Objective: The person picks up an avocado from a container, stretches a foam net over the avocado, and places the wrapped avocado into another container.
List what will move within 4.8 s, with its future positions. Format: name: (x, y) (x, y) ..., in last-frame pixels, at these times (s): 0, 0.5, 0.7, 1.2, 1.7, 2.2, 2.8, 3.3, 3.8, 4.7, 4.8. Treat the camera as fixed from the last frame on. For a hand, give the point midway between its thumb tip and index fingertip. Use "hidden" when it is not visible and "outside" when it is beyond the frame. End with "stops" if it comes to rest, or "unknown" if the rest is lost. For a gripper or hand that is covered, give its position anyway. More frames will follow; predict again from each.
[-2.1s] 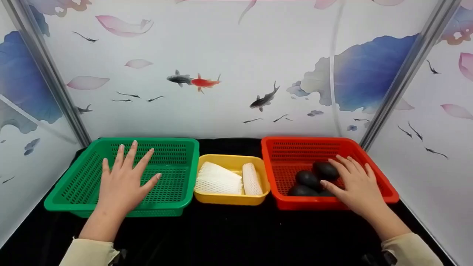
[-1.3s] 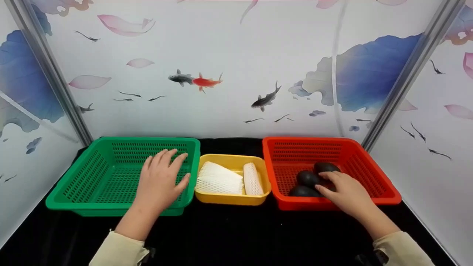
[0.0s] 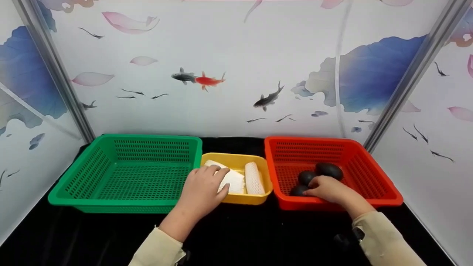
dark avocado: (300, 191) (299, 191) (299, 192) (301, 189) (303, 178) (299, 169) (277, 181) (262, 190) (252, 199) (243, 206) (242, 206)
left hand: (232, 177) (233, 177) (234, 177) (235, 177) (236, 181) (234, 190) (235, 192) (237, 195) (242, 198) (245, 206) (244, 205)
right hand: (308, 190) (304, 191) (303, 191) (303, 189) (304, 177) (298, 168) (278, 179) (263, 189) (254, 198) (247, 204) (247, 203)

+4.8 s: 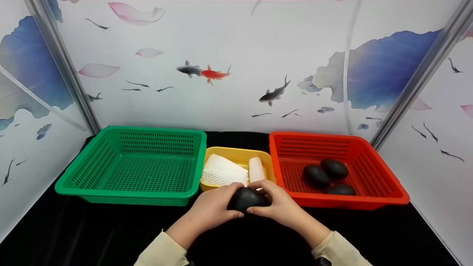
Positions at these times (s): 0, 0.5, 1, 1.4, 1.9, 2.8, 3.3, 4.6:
dark avocado: (246, 200) (241, 207) stops
left hand: (247, 200) (242, 207) (240, 207) (240, 205) (238, 204) (236, 204) (238, 200) (237, 175)
right hand: (251, 198) (250, 205) (247, 207) (246, 206) (245, 205) (247, 203) (253, 206) (257, 195)

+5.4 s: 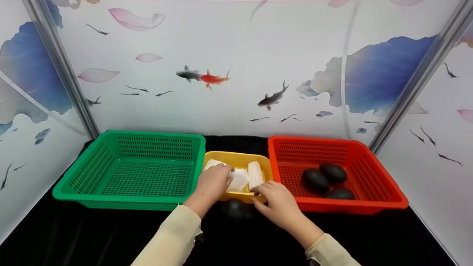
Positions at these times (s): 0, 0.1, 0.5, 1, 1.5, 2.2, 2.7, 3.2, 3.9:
white foam net sleeve: (236, 179) (235, 175) (234, 171) (229, 167) (229, 172) (231, 179) (227, 190) (214, 189) (212, 189)
left hand: (237, 175) (236, 172) (234, 164) (224, 156) (219, 161) (221, 162) (222, 168) (213, 168) (208, 167)
right hand: (255, 196) (255, 196) (253, 194) (253, 190) (253, 183) (249, 183) (249, 186) (242, 203) (235, 212)

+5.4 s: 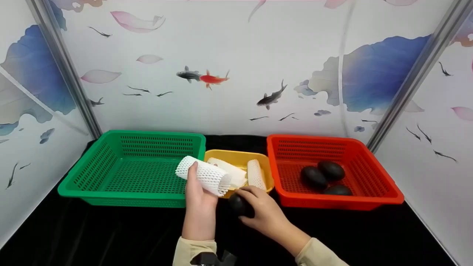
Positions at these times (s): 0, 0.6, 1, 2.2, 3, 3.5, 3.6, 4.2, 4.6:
dark avocado: (241, 205) (248, 197) (250, 195) (244, 188) (238, 187) (235, 186) (235, 185) (237, 184) (240, 184)
white foam net sleeve: (204, 176) (205, 176) (203, 176) (213, 170) (211, 169) (212, 167) (212, 167) (219, 166) (227, 165)
left hand: (200, 163) (201, 163) (200, 162) (224, 162) (223, 162) (224, 162) (224, 162) (232, 163) (240, 165)
right hand: (241, 203) (250, 197) (255, 196) (252, 192) (254, 190) (251, 191) (250, 191) (252, 190) (255, 186)

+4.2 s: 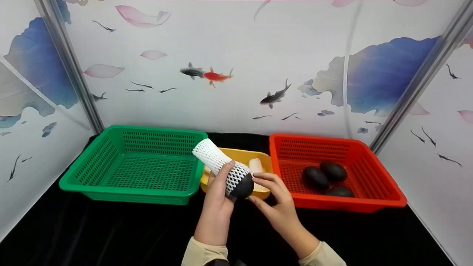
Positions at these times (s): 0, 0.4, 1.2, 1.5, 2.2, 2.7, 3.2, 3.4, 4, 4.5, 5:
dark avocado: (239, 183) (243, 183) (245, 180) (246, 178) (247, 174) (247, 173) (245, 171) (245, 171) (229, 168) (207, 165) (185, 162)
white foam net sleeve: (221, 164) (229, 163) (235, 164) (238, 164) (242, 165) (242, 165) (241, 164) (242, 164) (226, 162) (205, 157) (183, 156)
left hand: (234, 161) (243, 163) (249, 167) (250, 166) (254, 167) (255, 166) (253, 165) (253, 166) (237, 163) (214, 159) (192, 158)
right hand: (254, 189) (257, 185) (259, 184) (260, 184) (263, 182) (264, 181) (264, 181) (263, 182) (272, 179) (276, 178) (235, 190)

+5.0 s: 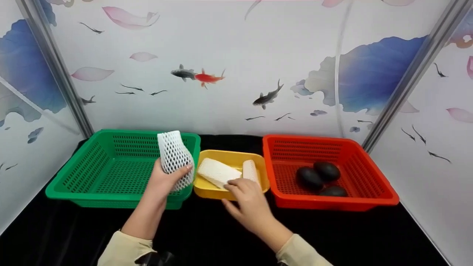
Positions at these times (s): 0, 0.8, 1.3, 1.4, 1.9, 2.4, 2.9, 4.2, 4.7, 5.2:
dark avocado: (177, 166) (162, 164) (162, 159) (163, 159) (168, 166) (171, 176) (172, 181) stops
white foam net sleeve: (175, 160) (161, 158) (161, 154) (162, 154) (168, 160) (172, 168) (174, 173) stops
left hand: (184, 161) (166, 159) (166, 156) (166, 156) (171, 162) (177, 173) (173, 170) (176, 171) (175, 169) (174, 167)
right hand: (228, 193) (183, 199) (177, 203) (176, 203) (177, 195) stops

